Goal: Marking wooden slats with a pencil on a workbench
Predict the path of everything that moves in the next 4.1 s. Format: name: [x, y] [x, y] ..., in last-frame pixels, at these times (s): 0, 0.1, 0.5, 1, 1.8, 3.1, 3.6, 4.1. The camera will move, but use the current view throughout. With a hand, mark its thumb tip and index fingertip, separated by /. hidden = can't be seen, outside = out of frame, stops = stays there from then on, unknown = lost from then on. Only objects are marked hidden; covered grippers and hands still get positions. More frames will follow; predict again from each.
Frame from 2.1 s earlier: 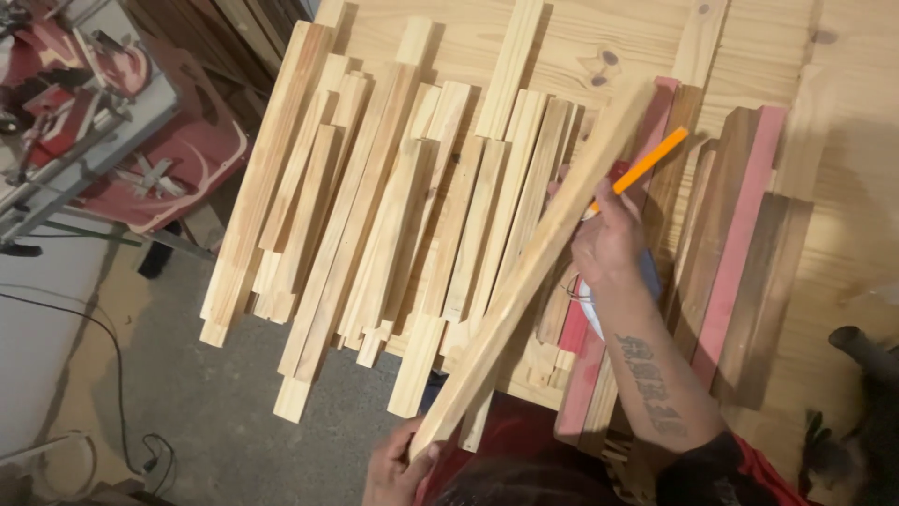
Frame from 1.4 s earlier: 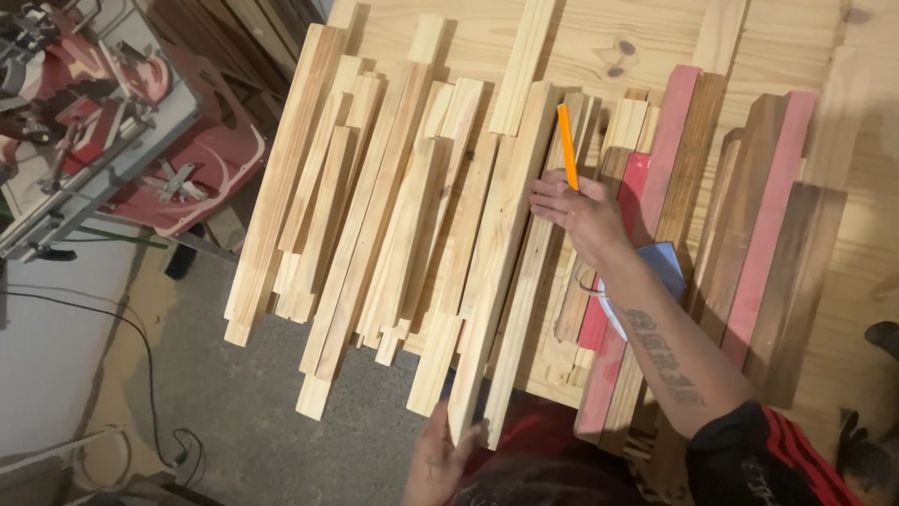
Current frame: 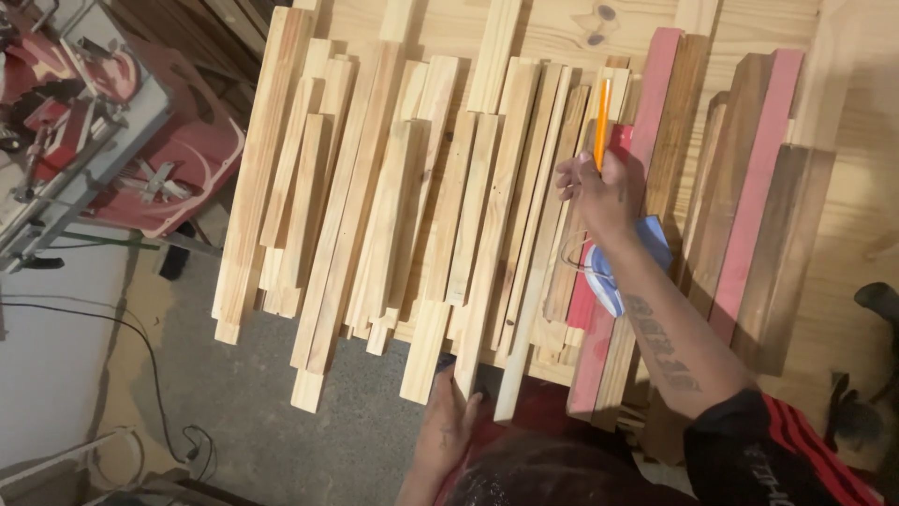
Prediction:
orange carpenter pencil: [601, 129] [601, 137] [561, 159] [516, 196] [520, 182] [510, 189] [519, 176] [562, 141]
long knotty pine slat: [494, 233] [495, 235] [491, 235] [475, 240] [458, 240] [465, 251] [456, 266] [483, 258]
long pale greyish wooden slat: [541, 246] [541, 248] [541, 249] [536, 251] [536, 237] [536, 274] [537, 274] [539, 263]
left hand: [480, 397]/[461, 370] [482, 400]/[460, 369] [469, 395]/[456, 376] [459, 408]/[444, 386] [448, 423]/[431, 399] [434, 434]/[420, 404] [411, 445]/[400, 411] [438, 429]/[424, 396]
right hand: [583, 150]/[575, 161] [576, 151]/[571, 159] [555, 173]/[552, 188] [544, 196]/[528, 193] [551, 164]/[532, 178] [506, 195]/[546, 179] [495, 193]/[525, 203] [545, 167]/[536, 175]

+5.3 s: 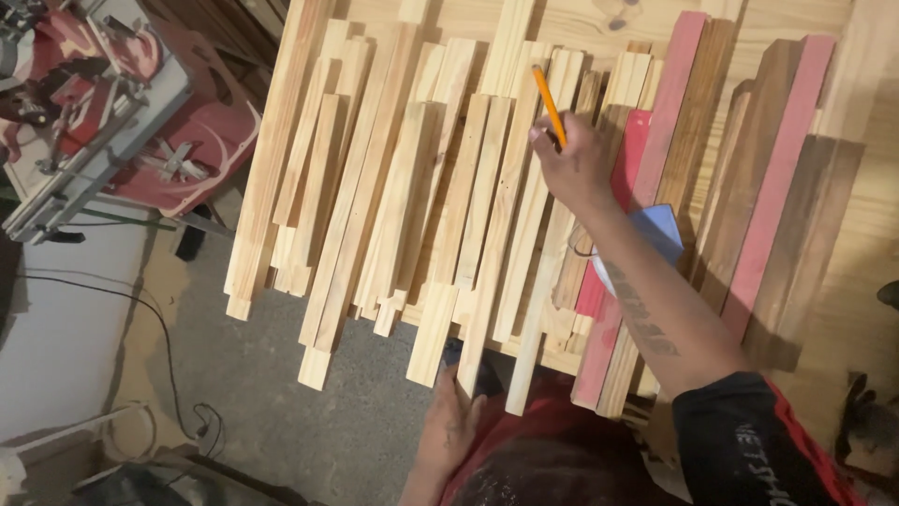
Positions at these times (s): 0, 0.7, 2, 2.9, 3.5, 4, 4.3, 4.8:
orange carpenter pencil: [549, 107] [568, 144] [596, 134] [597, 134] [559, 131] [562, 132] [564, 133] [614, 119]
long knotty pine slat: [501, 218] [500, 220] [499, 215] [495, 221] [490, 234] [490, 237] [491, 235] [512, 226]
left hand: [482, 399]/[464, 370] [476, 402]/[466, 377] [471, 402]/[460, 375] [478, 411]/[455, 375] [474, 407]/[461, 387] [473, 407]/[460, 389] [471, 414]/[456, 391] [484, 418]/[457, 388]
right hand: [533, 128]/[539, 132] [534, 148]/[537, 147] [565, 129]/[568, 132] [574, 131]/[576, 130] [578, 133]/[570, 136] [578, 135]/[569, 146] [586, 125]/[573, 126] [587, 119]/[586, 128]

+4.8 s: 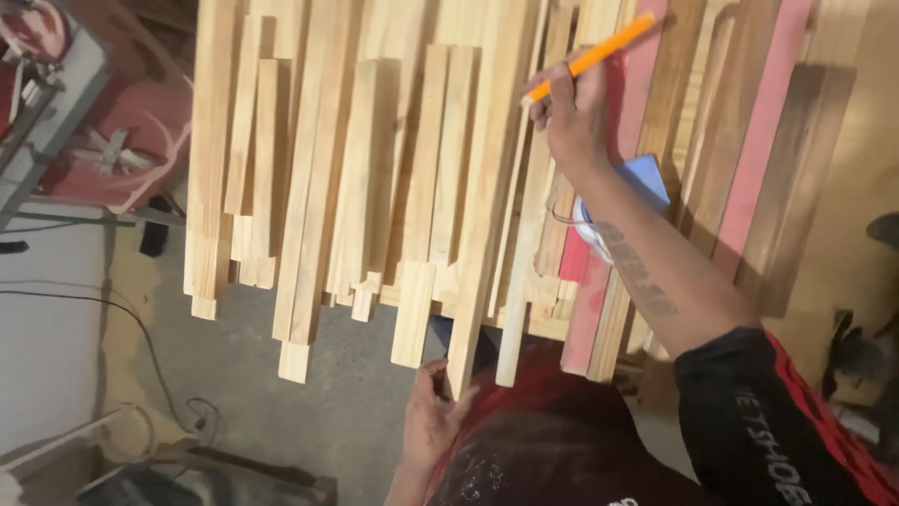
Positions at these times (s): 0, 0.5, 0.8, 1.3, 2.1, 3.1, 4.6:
orange carpenter pencil: [589, 59] outside outside outside outside outside outside
left hand: [475, 392]/[444, 366] [480, 387]/[450, 348] [473, 380]/[450, 346] [477, 382]/[452, 342] stops
right hand: [559, 61]/[558, 72] outside outside outside outside outside outside

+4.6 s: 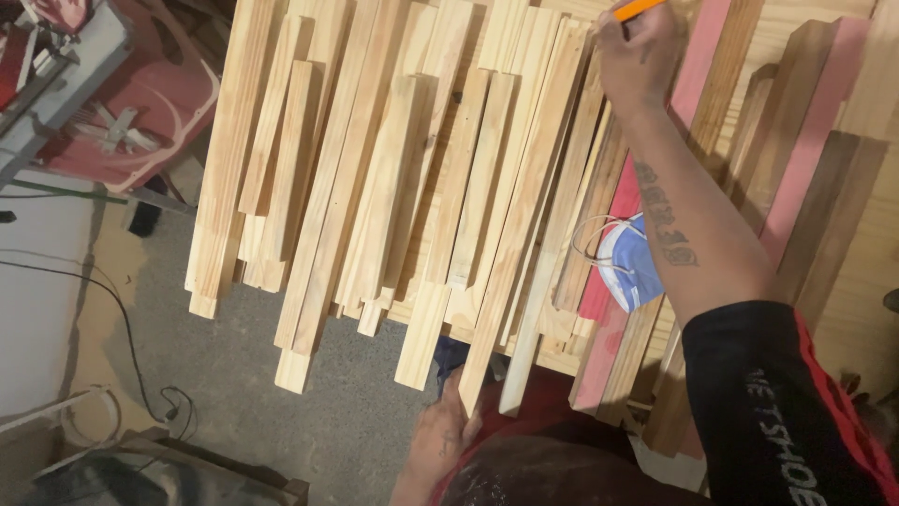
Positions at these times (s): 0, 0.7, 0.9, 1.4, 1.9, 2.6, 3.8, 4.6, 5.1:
orange carpenter pencil: [636, 8] [486, 320] [468, 334] [476, 345] [479, 346] [464, 349] [522, 328] [654, 298] [560, 347]
long knotty pine slat: [523, 214] [489, 224] [465, 241] [467, 245] [469, 244] [463, 249] [490, 220] [501, 193] [501, 193]
left hand: [480, 410]/[464, 369] [475, 362]/[453, 348] [473, 366]/[449, 351] [471, 365]/[453, 340] [470, 366]/[453, 340] [470, 369]/[453, 341] [472, 360]/[463, 349] [540, 400]/[519, 368] [537, 399]/[522, 367]
right hand: [610, 13]/[614, 25] [454, 351]/[449, 345] [445, 360]/[440, 355] [452, 370]/[450, 368] [454, 365]/[452, 362] [445, 373]/[439, 370] [500, 304]/[482, 301] [611, 284]/[591, 278] [542, 320]/[535, 303]

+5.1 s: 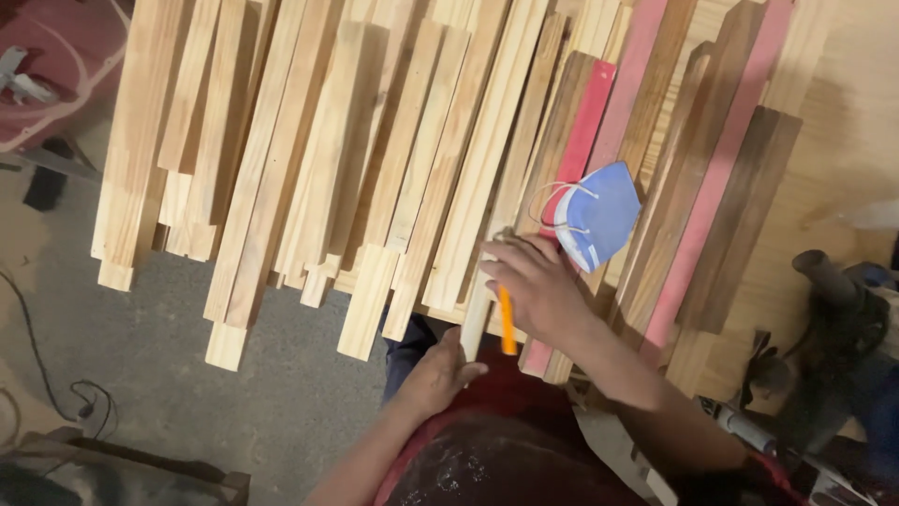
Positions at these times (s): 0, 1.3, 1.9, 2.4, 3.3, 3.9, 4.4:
orange carpenter pencil: [506, 312] [503, 291] [496, 292] [492, 292] [497, 291] stops
long pale greyish wooden slat: [513, 190] [486, 183] [483, 182] [479, 188] [482, 189] [474, 192] [478, 183]
left hand: [483, 367]/[469, 337] [456, 361]/[450, 343] [454, 368]/[460, 352] [451, 367]/[455, 355] [448, 384]/[423, 347] [457, 393]/[433, 350] [446, 381]/[429, 333]
right hand: [489, 285]/[482, 268] [483, 258]/[480, 240] [497, 252]/[473, 240] [493, 255]/[478, 239] [488, 251]/[480, 226] [486, 254]/[477, 229] [485, 254]/[487, 242]

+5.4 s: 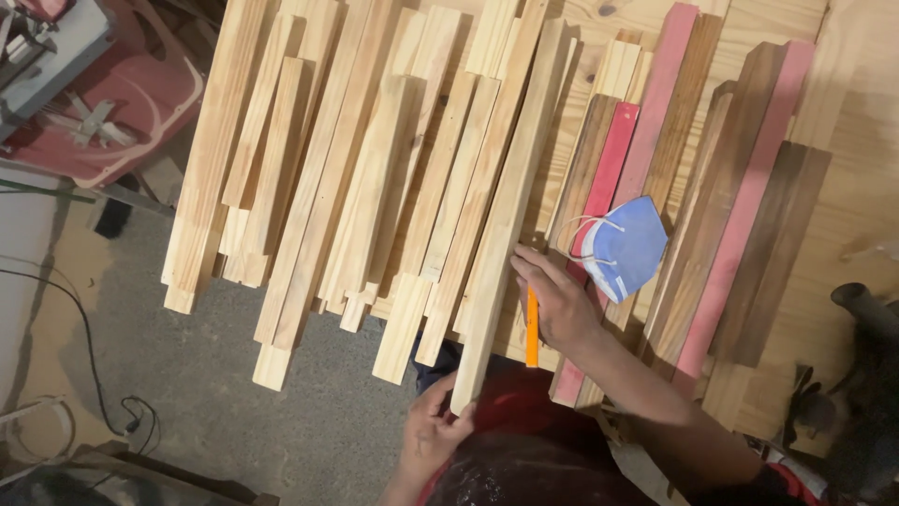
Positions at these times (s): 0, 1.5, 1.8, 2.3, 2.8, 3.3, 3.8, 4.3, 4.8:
left hand: [472, 406]/[470, 374] [466, 390]/[480, 386] [479, 394]/[466, 357] [482, 401]/[469, 372] [479, 404]/[452, 390] [484, 408]/[464, 390] [483, 408]/[462, 392] [473, 403]/[452, 387] [444, 387]/[445, 395]

